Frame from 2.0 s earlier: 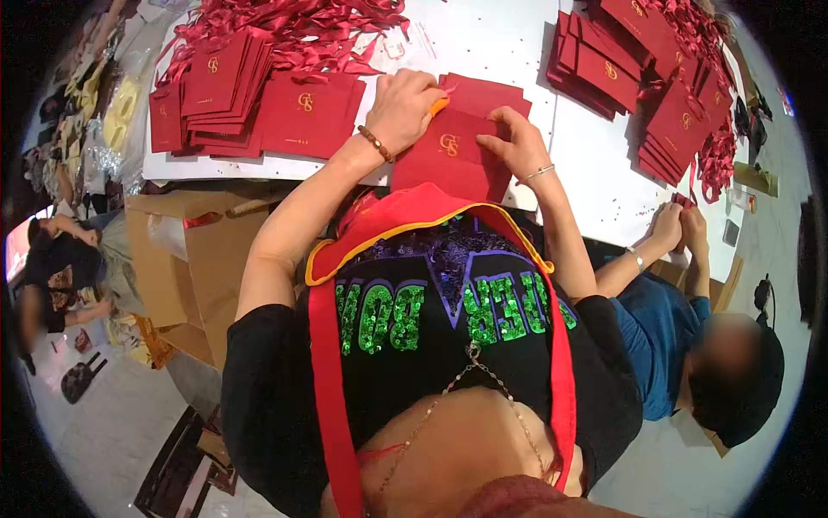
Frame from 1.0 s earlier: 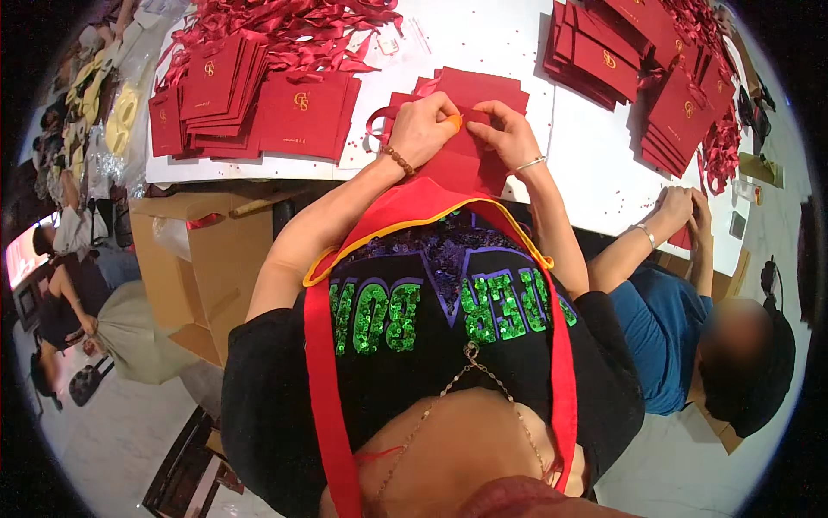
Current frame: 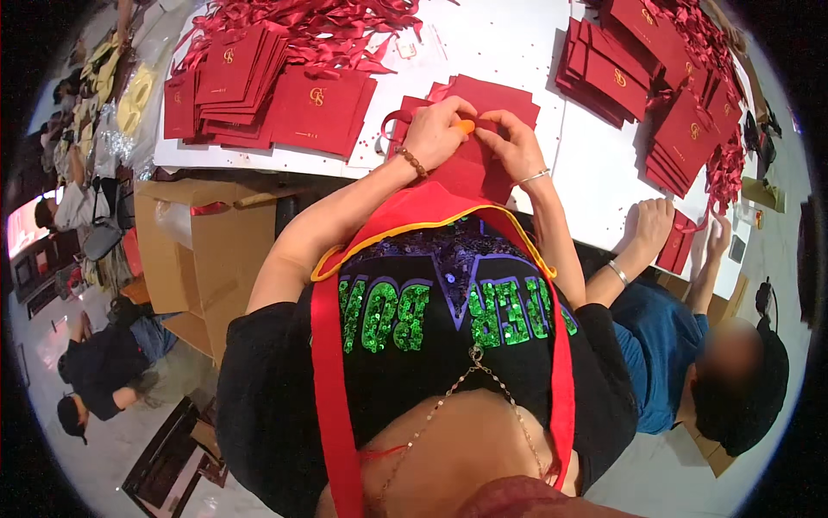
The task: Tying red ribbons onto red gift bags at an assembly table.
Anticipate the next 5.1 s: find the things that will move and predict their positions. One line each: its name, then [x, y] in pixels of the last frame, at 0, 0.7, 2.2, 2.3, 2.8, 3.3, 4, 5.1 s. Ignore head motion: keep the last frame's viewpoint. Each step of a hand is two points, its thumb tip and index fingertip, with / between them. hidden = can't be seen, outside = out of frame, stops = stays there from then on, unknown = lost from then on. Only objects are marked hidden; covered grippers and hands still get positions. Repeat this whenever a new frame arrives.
red gift bag with gold logo: [459, 161] [431, 155] [468, 151] [466, 136] [459, 142] [449, 140] stops
red satin ribbon: [391, 122] [431, 143] [503, 55] [493, 43] [451, 85] [437, 86] stops
small clear plastic packet: [417, 47] [417, 47] [417, 47] [417, 47] [417, 47] [416, 11] [499, 24] [499, 24]
left hand: [467, 127]/[468, 116] [457, 117]/[451, 117] [464, 105]/[476, 101] [448, 94]/[447, 86] [388, 31]/[390, 28] [391, 7]/[388, 9] [380, 72]/[363, 40] [406, 7]/[404, 2]
right hand: [480, 134]/[481, 121] [469, 139]/[467, 126] [508, 120]/[509, 104] [532, 109]/[525, 93] [494, 131]/[504, 111] [486, 135]/[498, 113] [483, 134]/[493, 113] [477, 136]/[491, 116]

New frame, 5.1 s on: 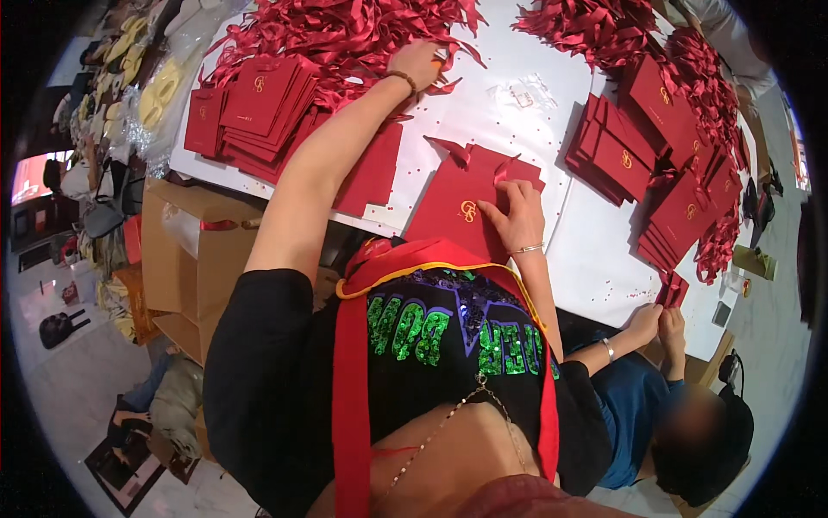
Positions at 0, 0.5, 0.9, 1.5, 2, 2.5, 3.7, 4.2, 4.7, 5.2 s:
red gift bag with gold logo: [458, 207] [458, 207] [458, 207] [457, 211] [447, 219] [372, 279] [459, 216] stops
red satin ribbon: hidden hidden hidden [453, 123] [419, 143] [320, 244] [424, 131] [415, 146] stops
left hand: [437, 59]/[436, 53] [446, 73]/[446, 72] [445, 90]/[454, 88] [431, 137]/[434, 107] [380, 129]/[389, 119] [380, 261]/[360, 251] [429, 171]/[434, 166] [447, 188]/[448, 179] stops
right hand: [484, 204]/[501, 186] [482, 201]/[498, 184] [482, 198]/[498, 184] [478, 207]/[495, 191] [487, 181]/[501, 161] [296, 344]/[282, 332] [488, 188]/[492, 181] [467, 195]/[474, 180] [465, 192]/[465, 177] [465, 192]/[465, 176]

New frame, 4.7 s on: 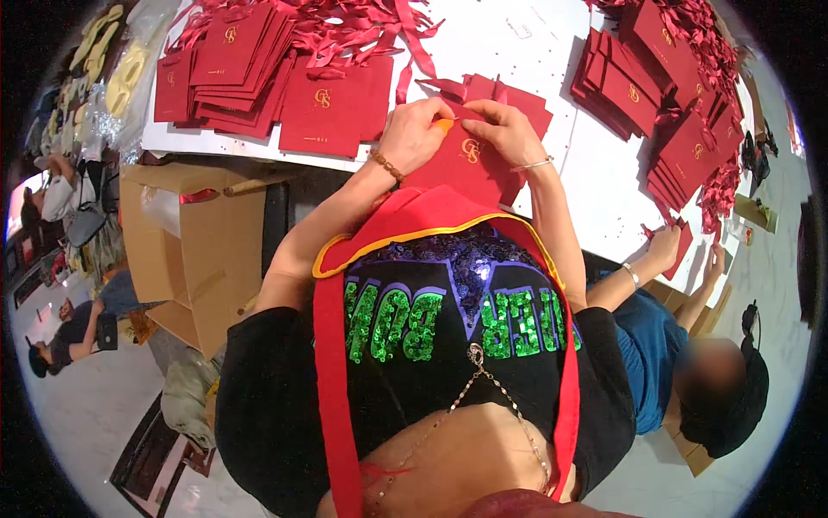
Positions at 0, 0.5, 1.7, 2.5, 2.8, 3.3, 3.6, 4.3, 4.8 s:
red satin ribbon: [406, 78] [408, 75] [433, 125] [419, 118] [413, 120] [417, 118] [439, 74] [442, 73] [476, 124]
left hand: [448, 121]/[449, 114] [451, 117]/[451, 112] [453, 95]/[446, 92] [457, 49]/[453, 50] [411, 55]/[402, 49] [414, 49]/[418, 44] [480, 93]/[487, 88] [484, 120]/[487, 108] [476, 130]/[476, 120]
right hand: [467, 124]/[465, 109] [467, 124]/[464, 108] [468, 127]/[475, 111] [466, 125]/[472, 110] [468, 120]/[474, 106] [467, 121]/[474, 107] [468, 126]/[479, 111] [499, 145]/[515, 135] [489, 138]/[493, 123]

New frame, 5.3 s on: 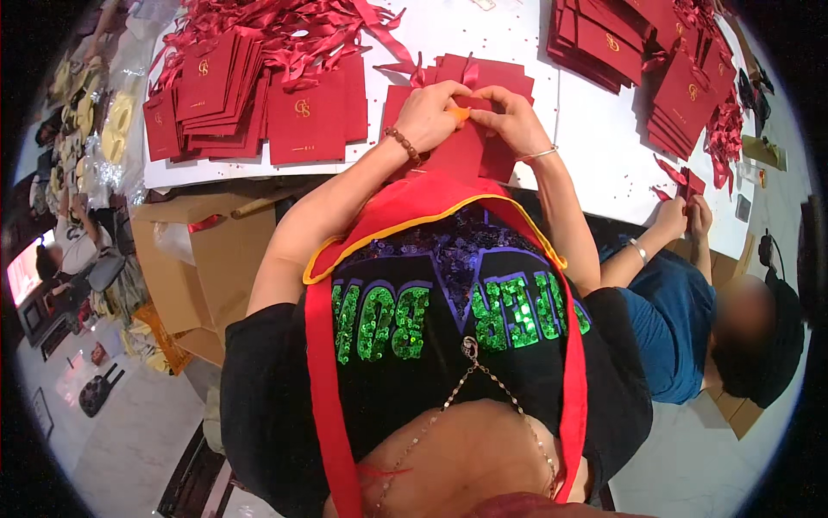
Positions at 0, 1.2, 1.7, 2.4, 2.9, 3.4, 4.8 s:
red gift bag with gold logo: [437, 135] [435, 134] [430, 136] [430, 138] [427, 139] [416, 142] [416, 133]
red satin ribbon: [463, 104] [461, 107] [455, 106] [443, 121] [448, 114] [414, 139] [419, 126]
left hand: [461, 114]/[466, 94] [452, 108]/[458, 103] [455, 111]/[457, 95] [447, 111]/[444, 103] [452, 111]/[444, 107] [445, 96]/[442, 96] [425, 62]/[415, 62]

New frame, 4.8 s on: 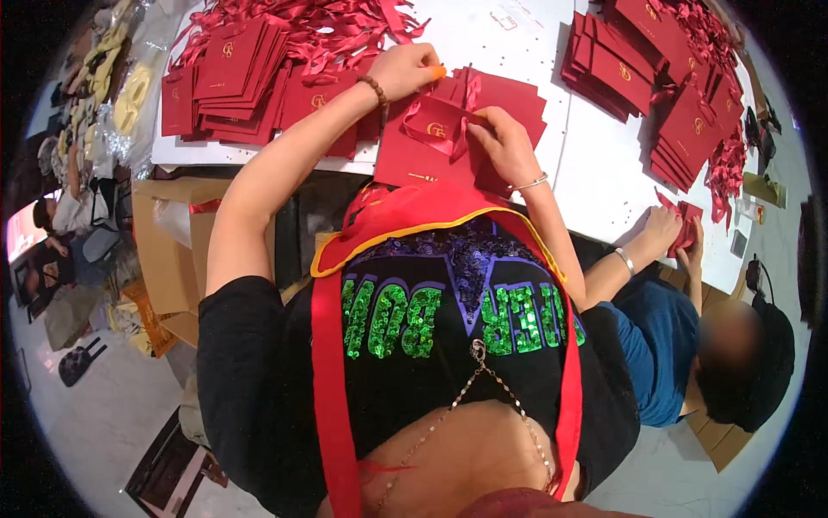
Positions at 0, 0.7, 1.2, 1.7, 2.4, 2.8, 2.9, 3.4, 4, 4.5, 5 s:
red gift bag with gold logo: [427, 142] [435, 140] [434, 125] [368, 125] [322, 124] [326, 119] [332, 114] [323, 110] [315, 103] stops
red satin ribbon: [431, 136] [440, 132] [460, 83] [392, 58] [327, 84] [326, 81] [330, 77] [330, 72] hidden hidden hidden
left hand: [443, 74]/[434, 72] [472, 63]/[451, 68] [409, 58]/[401, 46] [354, 84]/[335, 66] [311, 113]/[291, 100] [316, 122]/[288, 118] [322, 121]/[294, 116] [332, 95]/[318, 83] [338, 88]/[315, 85] [328, 49]/[313, 51] outside
right hand: [472, 128]/[476, 118] [463, 131]/[475, 96] [472, 118]/[487, 91] [444, 87]/[451, 76] [363, 110]/[372, 89] [354, 85]/[377, 53] [356, 85]/[380, 56] [351, 94]/[379, 68] [443, 86]/[449, 57] [482, 124]/[499, 96] [484, 125]/[502, 99]

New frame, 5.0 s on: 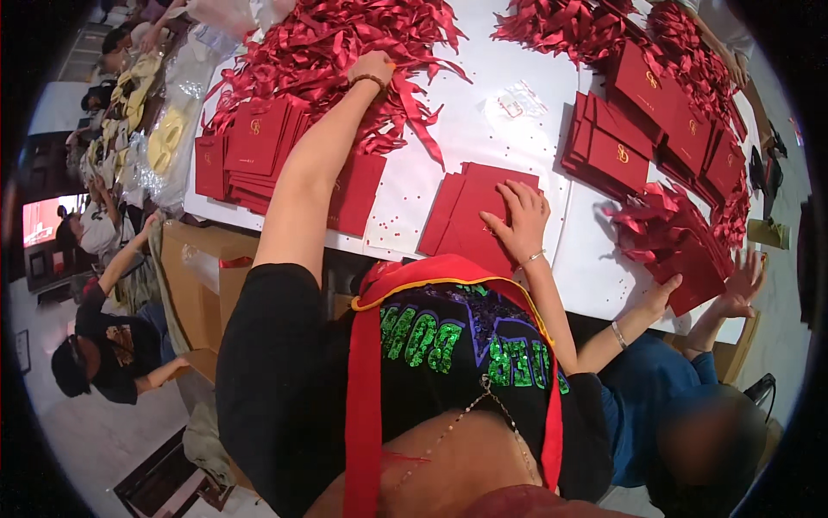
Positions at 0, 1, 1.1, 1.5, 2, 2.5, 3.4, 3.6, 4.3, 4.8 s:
red gift bag with gold logo: [486, 218] [479, 224] [479, 224] [479, 235] [480, 239] [478, 239] [472, 244] [472, 242] [463, 247] [466, 238]
red satin ribbon: hidden [340, 106] [344, 111] [405, 173] [408, 177] [409, 185] [406, 193] [406, 191] [426, 220] [414, 199]
left hand: [390, 62]/[386, 58] [308, 88]/[321, 75] [320, 96]/[333, 86] [452, 204]/[454, 203] [463, 207]/[462, 203] [466, 206]/[464, 205] [467, 211]/[464, 203] [468, 209]/[465, 199] [456, 212]/[456, 210] [432, 127]/[433, 126]
right hand: [486, 215]/[503, 188] [479, 218]/[486, 191] [479, 217]/[488, 193] [482, 205]/[488, 192] [480, 211]/[484, 190] [481, 210]/[483, 191] [476, 214]/[475, 199] [476, 214]/[476, 201] [467, 226]/[470, 216] [472, 214]/[478, 198]

